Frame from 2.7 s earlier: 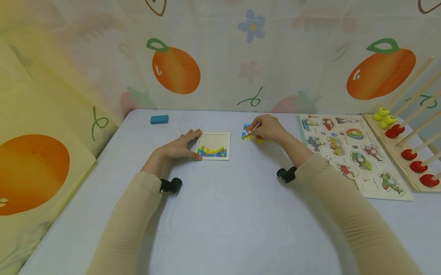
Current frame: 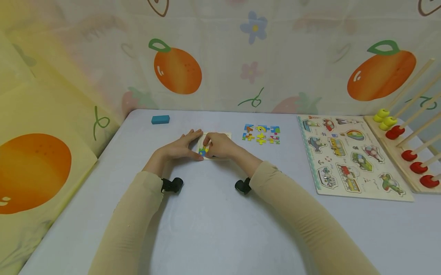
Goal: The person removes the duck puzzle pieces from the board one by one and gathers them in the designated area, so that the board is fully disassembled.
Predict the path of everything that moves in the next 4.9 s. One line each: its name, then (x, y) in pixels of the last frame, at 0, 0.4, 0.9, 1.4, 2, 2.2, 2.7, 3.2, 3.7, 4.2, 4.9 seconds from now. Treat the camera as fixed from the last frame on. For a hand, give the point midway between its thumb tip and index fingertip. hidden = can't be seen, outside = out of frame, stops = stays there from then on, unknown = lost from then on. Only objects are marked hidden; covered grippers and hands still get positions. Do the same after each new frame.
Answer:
blue and green corner puzzle piece: (203, 151) (203, 151) (203, 151) (203, 151) (203, 150) (202, 150) (203, 143) (213, 139) (232, 135) (244, 139) (245, 146)
thin wooden stick: (209, 144) (209, 144) (208, 143) (207, 142) (206, 142) (207, 141) (209, 133) (219, 128) (238, 125) (251, 130) (252, 136)
right hand: (202, 151) (201, 151) (201, 151) (201, 149) (202, 145) (202, 145) (201, 138) (211, 134) (230, 130) (243, 136) (243, 143)

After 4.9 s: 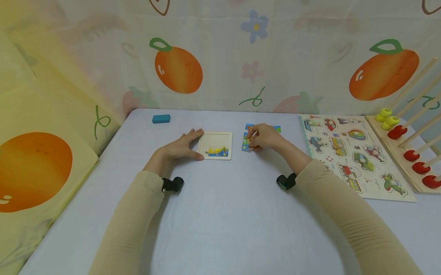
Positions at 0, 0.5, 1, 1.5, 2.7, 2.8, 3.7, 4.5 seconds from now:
thin wooden stick: (253, 136) (253, 136) (252, 136) (252, 136) (227, 143) (224, 143) (214, 144) (215, 145)
right hand: (244, 142) (244, 143) (243, 143) (243, 143) (221, 144) (219, 145) (207, 151) (208, 152)

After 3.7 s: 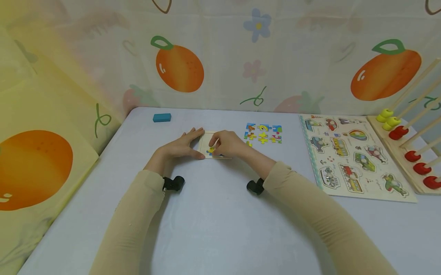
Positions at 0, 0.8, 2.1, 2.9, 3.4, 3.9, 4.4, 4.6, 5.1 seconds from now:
yellow and blue edge puzzle piece: (212, 151) (212, 151) (212, 151) (213, 150) (213, 149) (221, 139) (238, 136) (246, 136) (259, 141)
thin wooden stick: (215, 144) (216, 144) (216, 144) (216, 142) (216, 140) (228, 131) (244, 128) (253, 128) (266, 133)
right hand: (208, 150) (209, 151) (209, 152) (210, 149) (210, 146) (219, 136) (237, 134) (245, 135) (259, 139)

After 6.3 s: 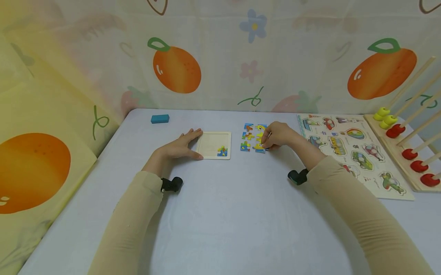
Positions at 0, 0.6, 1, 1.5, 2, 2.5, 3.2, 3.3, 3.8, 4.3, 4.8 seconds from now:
thin wooden stick: (267, 137) hidden hidden hidden hidden (232, 144) (223, 146) stops
right hand: (259, 145) (260, 146) (260, 144) (251, 141) (240, 143) (227, 146) (217, 151) stops

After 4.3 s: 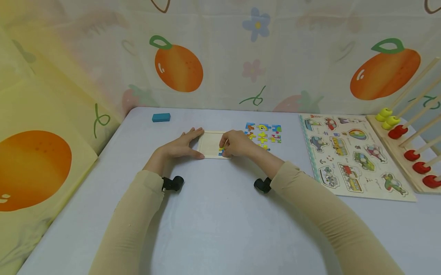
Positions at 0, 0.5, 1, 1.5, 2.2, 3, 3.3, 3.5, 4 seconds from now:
blue, yellow and green corner puzzle piece: (223, 151) (223, 151) (223, 151) (223, 150) (228, 141) (249, 129) (262, 129) (269, 133) (276, 143)
thin wooden stick: (225, 144) (225, 144) (225, 142) (225, 141) (231, 130) (253, 118) (267, 120) (274, 123) (283, 132)
right hand: (218, 152) (218, 152) (218, 151) (218, 149) (224, 139) (246, 128) (259, 129) (265, 131) (273, 139)

